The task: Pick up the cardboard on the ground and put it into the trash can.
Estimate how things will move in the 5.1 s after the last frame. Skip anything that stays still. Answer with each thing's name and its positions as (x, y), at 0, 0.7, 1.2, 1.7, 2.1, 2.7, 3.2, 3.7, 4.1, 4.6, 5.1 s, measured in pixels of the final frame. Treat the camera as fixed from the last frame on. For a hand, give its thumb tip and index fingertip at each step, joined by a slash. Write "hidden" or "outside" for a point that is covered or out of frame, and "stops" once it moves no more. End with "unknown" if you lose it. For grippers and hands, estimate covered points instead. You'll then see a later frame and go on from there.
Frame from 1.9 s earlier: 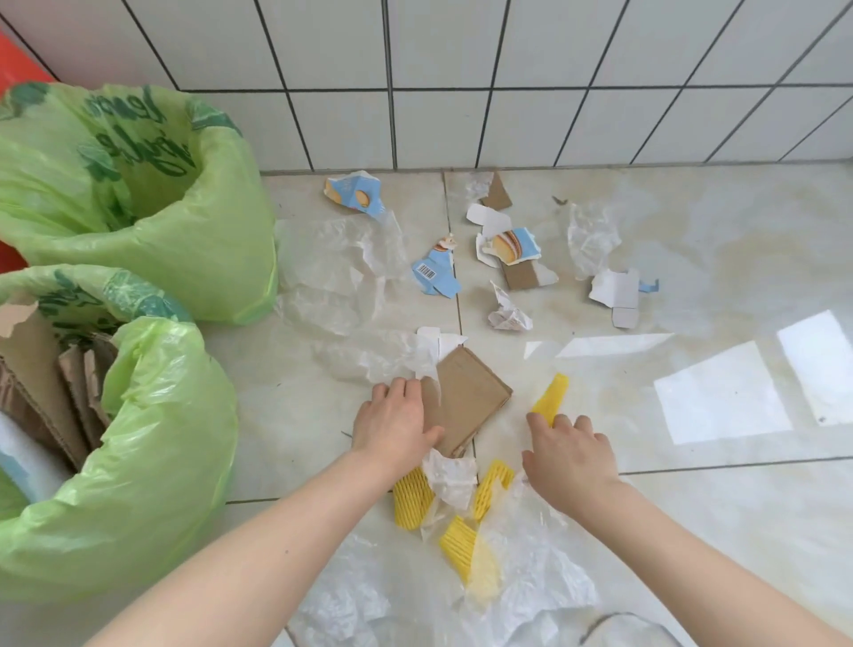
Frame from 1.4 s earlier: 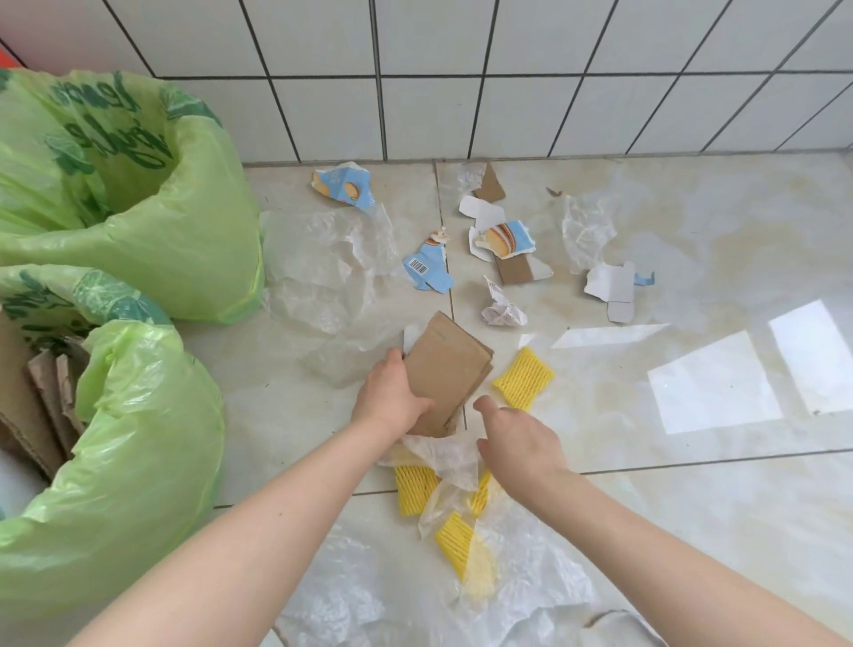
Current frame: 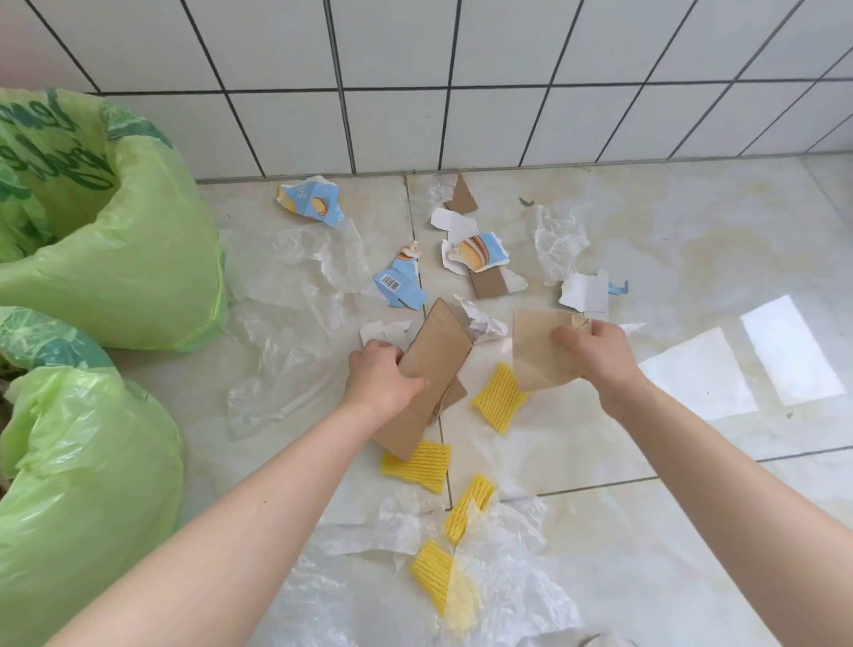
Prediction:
large brown cardboard piece: (424, 376) (430, 380) (394, 354) (393, 357) (368, 354) (433, 382) (445, 388) (408, 352) (326, 302) (23, 362) outside
tan cardboard scrap: (544, 350) (551, 387) (550, 364) (545, 363) (553, 373) (510, 279) (481, 271) (479, 274) (470, 248) (284, 321) outside
white carton scrap with blue tip: (586, 293) (570, 327) (554, 328) (539, 328) (548, 330) hidden hidden hidden hidden (270, 231) outside
left hand: (428, 377)/(411, 375) (430, 379)/(405, 360) (406, 354)/(393, 349) (399, 359)/(381, 346) (379, 350)/(360, 333) (440, 391)/(429, 371) (438, 391)/(423, 368) (408, 357)/(397, 334) (326, 305)/(310, 283) (37, 363)/outside outside
right hand: (558, 337)/(551, 340) (559, 364)/(573, 373) (556, 349)/(576, 343) (552, 356)/(570, 329) (560, 367)/(562, 358) (514, 264)/(522, 258) (483, 262)/(493, 249) (477, 265)/(486, 253) (470, 241)/(479, 224) (260, 302)/(273, 268) outside

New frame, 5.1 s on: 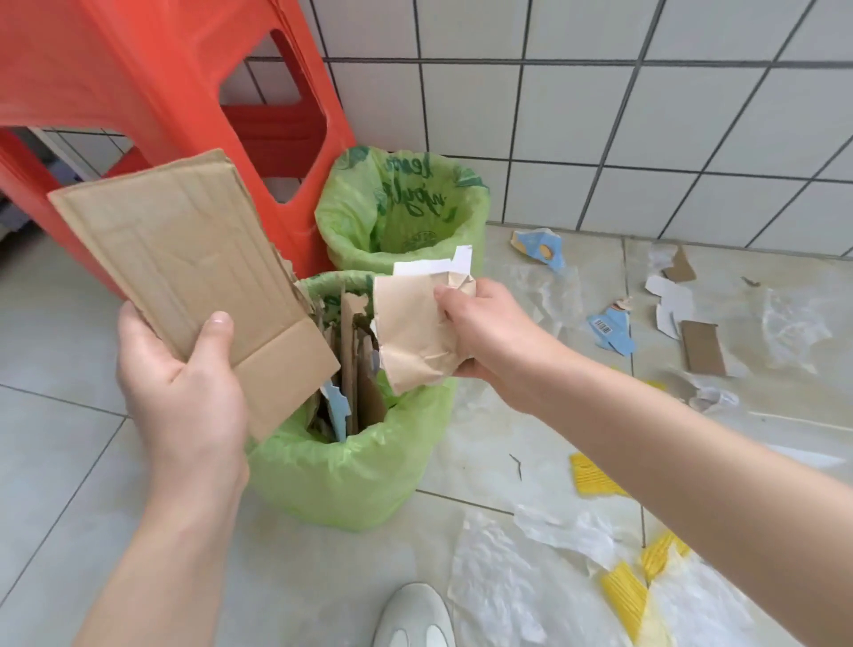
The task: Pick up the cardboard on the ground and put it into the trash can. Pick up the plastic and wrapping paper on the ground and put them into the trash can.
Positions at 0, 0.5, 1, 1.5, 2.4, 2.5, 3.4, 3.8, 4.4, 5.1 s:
large brown cardboard piece: (200, 287) (299, 314) (313, 314) (331, 325) (333, 334) stops
tan cardboard scrap: (417, 328) (359, 335) (420, 312) (357, 342) (364, 361) stops
white carton scrap with blue tip: (435, 265) (381, 278) (436, 250) (414, 275) (378, 318) stops
blue carton scrap with barcode: (612, 330) (612, 330) (612, 330) (612, 330) (612, 330) (612, 330) (628, 324) (618, 337) (553, 287) (531, 266)
crumpled white paper: (709, 396) (709, 396) (709, 396) (709, 396) hidden hidden (687, 379) (718, 348) (701, 321) (691, 341)
small brown cardboard rectangle: (702, 348) (702, 348) (702, 348) (702, 348) (702, 348) (702, 348) (702, 348) (702, 348) (687, 331) (678, 345)
clear plastic sheet: (549, 296) (549, 296) (549, 296) (549, 296) (549, 296) (549, 296) (549, 296) (549, 296) (529, 332) (550, 321)
left hand: (219, 311)/(184, 269) (288, 352)/(280, 309) (312, 353)/(306, 323) (323, 376)/(329, 349) (550, 405)/(565, 394) (570, 412)/(585, 403) (625, 327)/(617, 299) (621, 331)/(606, 316) (552, 256)/(536, 261) (533, 237)/(513, 241)
right hand: (438, 292)/(423, 302) (376, 330)/(380, 308) (436, 291)/(446, 261) (352, 358)/(371, 341) (681, 393)/(669, 382) (706, 417)/(692, 405) (683, 410)/(685, 383) (733, 356)/(723, 351) (671, 332)/(711, 330) (689, 349)/(699, 341)

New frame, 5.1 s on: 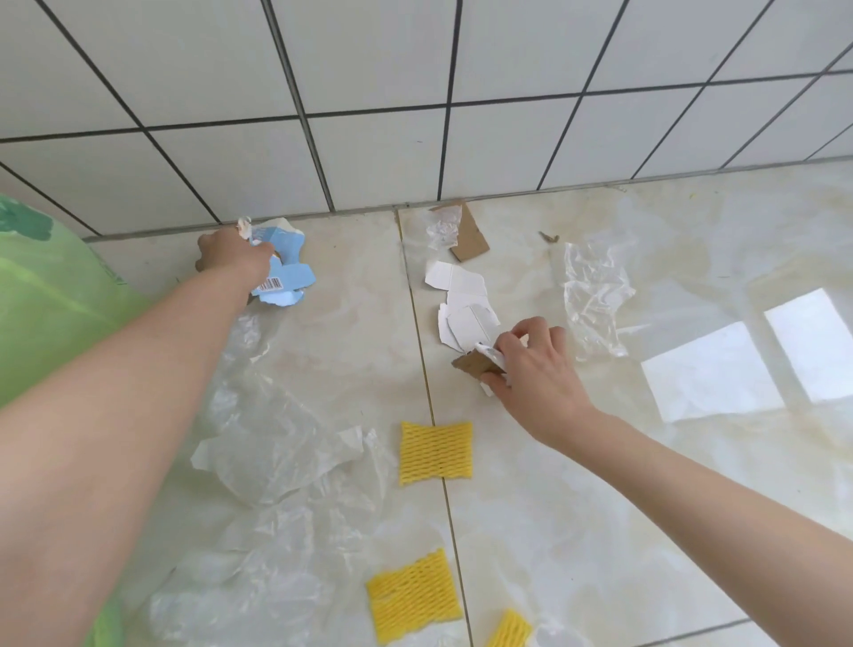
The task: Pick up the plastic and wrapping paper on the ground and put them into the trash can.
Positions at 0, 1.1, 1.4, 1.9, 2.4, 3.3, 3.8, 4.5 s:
blue carton scrap with barcode: (283, 280) (298, 268) (390, 326) (450, 406) (398, 377) (377, 407) (80, 610) hidden
blue carton scrap with biscuit picture: (277, 244) (306, 210) (418, 261) (495, 366) (404, 312) (395, 326) outside hidden
crumpled white paper: (490, 355) (503, 317) (540, 205) (482, 238) (515, 282) (487, 364) (376, 467) outside
small brown cardboard rectangle: (477, 364) (492, 348) (521, 243) (486, 269) (534, 324) (506, 409) (364, 557) outside
pointed brown cardboard scrap: (468, 235) (468, 235) (468, 235) (455, 222) (480, 309) hidden hidden hidden
flat white carton scrap: (462, 303) (462, 303) (462, 303) (453, 293) (434, 336) (394, 432) (175, 618) hidden
left hand: (265, 241)/(245, 249) (307, 225)/(294, 216) (416, 281)/(375, 240) (480, 364)/(487, 317) (394, 329)/(379, 329) (388, 357)/(370, 351) outside unknown
right hand: (489, 368)/(501, 348) (484, 333)/(511, 326) (524, 228)/(530, 221) (485, 259)/(496, 247) (534, 301)/(531, 302) (487, 387)/(493, 365) (305, 560)/(310, 508) unknown

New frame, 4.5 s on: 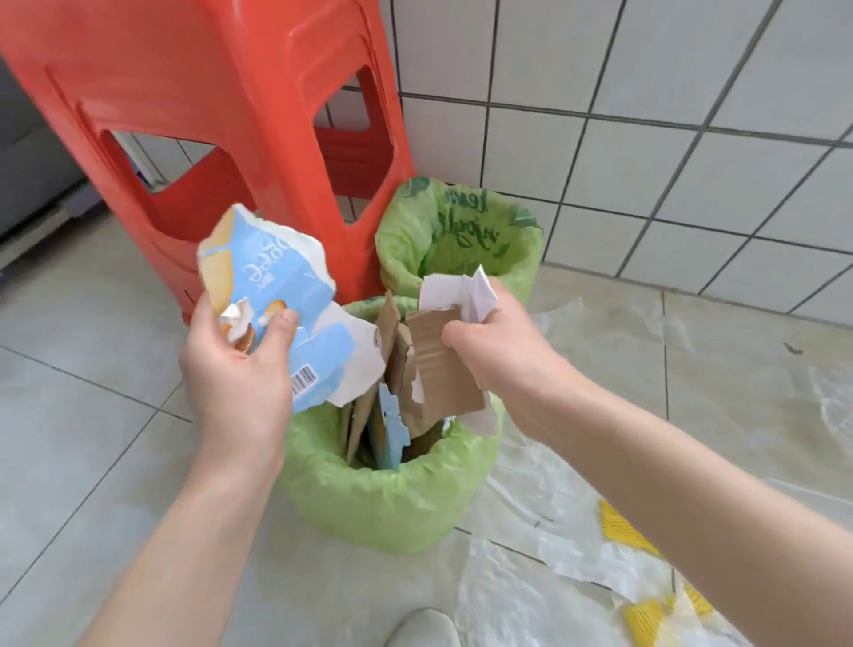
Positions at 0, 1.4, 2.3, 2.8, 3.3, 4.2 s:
blue carton scrap with barcode: (313, 371) (366, 390) (353, 419) stops
blue carton scrap with biscuit picture: (267, 273) (365, 341) (367, 351) stops
crumpled white paper: (464, 293) (430, 364) stops
small brown cardboard rectangle: (443, 363) (428, 408) (425, 416) (425, 416) (425, 416) hidden
whitish plastic wrapper: (520, 600) (520, 600) (520, 600) (488, 606) (527, 631) outside
left hand: (292, 307)/(274, 283) (377, 403)/(365, 363) (360, 643)/(375, 605) outside/(322, 624) (404, 577)/(410, 591) outside/(542, 620)
right hand: (451, 325)/(438, 291) (436, 407)/(424, 357) (515, 615)/(501, 579) outside/(509, 614) (549, 569)/(553, 570) outside

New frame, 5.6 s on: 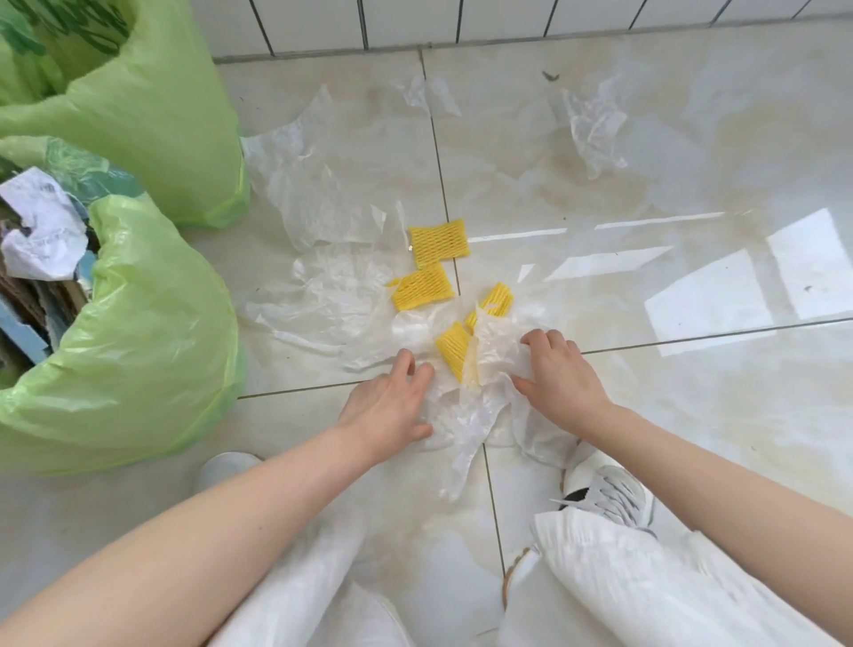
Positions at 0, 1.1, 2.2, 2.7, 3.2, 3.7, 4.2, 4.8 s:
narrow yellow foam net: (493, 303) (493, 303) (481, 291) (471, 253) (305, 77) outside outside hidden
yellow foam net: (458, 351) (458, 351) (478, 332) (472, 281) (318, 111) outside outside outside
large translucent plastic wrap: (513, 367) (529, 353) (485, 390) (485, 352) (389, 175) outside outside outside
whitish plastic wrapper: (443, 414) (475, 326) hidden hidden (266, 132) outside outside outside
translucent plastic strip: (420, 327) hidden hidden hidden (400, 344) (399, 332) stops
left hand: (429, 422)/(425, 373) (453, 330)/(472, 318) (464, 333)/(475, 313) (457, 294)/(475, 239) (306, 138)/(289, 92) outside (4, 20)/outside outside
right hand: (511, 376)/(528, 343) (578, 355)/(550, 304) (517, 408)/(511, 355) (531, 343)/(532, 333) (429, 165)/(434, 153) outside outside outside

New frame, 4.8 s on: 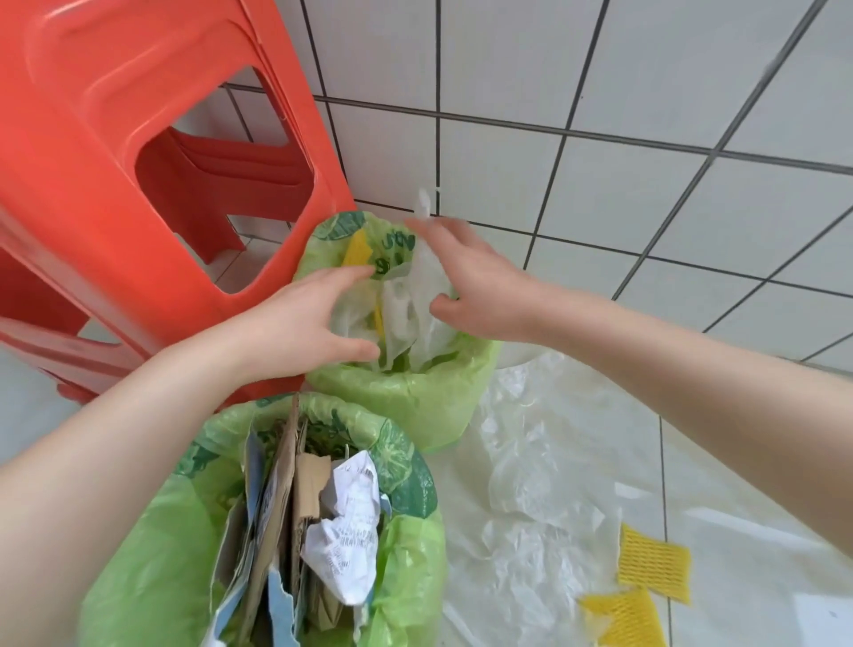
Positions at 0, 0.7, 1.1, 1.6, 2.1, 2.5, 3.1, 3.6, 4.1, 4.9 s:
yellow foam net: (654, 563) (654, 563) (654, 563) (654, 563) (654, 563) (654, 563) (654, 563) (654, 563) (654, 563) (628, 555)
yellow foam net: (624, 619) (624, 619) (624, 619) (624, 619) (624, 619) (624, 619) (616, 631) (604, 620) (637, 639) hidden
yellow foam net: (360, 253) (394, 299) stops
large translucent plastic wrap: (413, 307) (419, 348) (421, 354) (424, 363) stops
clear plastic sheet: (533, 440) (533, 440) (533, 440) (533, 440) (533, 440) (533, 440) (533, 440) (533, 440) (533, 440) (524, 416)
crinkled clear plastic film: (526, 574) (526, 574) (526, 574) (526, 574) (511, 622) outside (576, 561) (552, 624) (571, 633) (543, 513)
translucent plastic strip: outside outside outside outside outside outside (625, 594) (601, 591) (599, 600) (596, 614)
left hand: (383, 349)/(380, 256) (391, 343)/(392, 312) (475, 349)/(487, 327) outside/(566, 619) outside outside (536, 563)/(555, 554) outside/(543, 602) (534, 630)/(554, 632) (537, 542)/(545, 481)
right hand: (436, 294)/(406, 215) (413, 323)/(415, 282) (546, 379)/(525, 339) outside outside outside outside/(647, 601) outside outside (673, 603)/(652, 546)

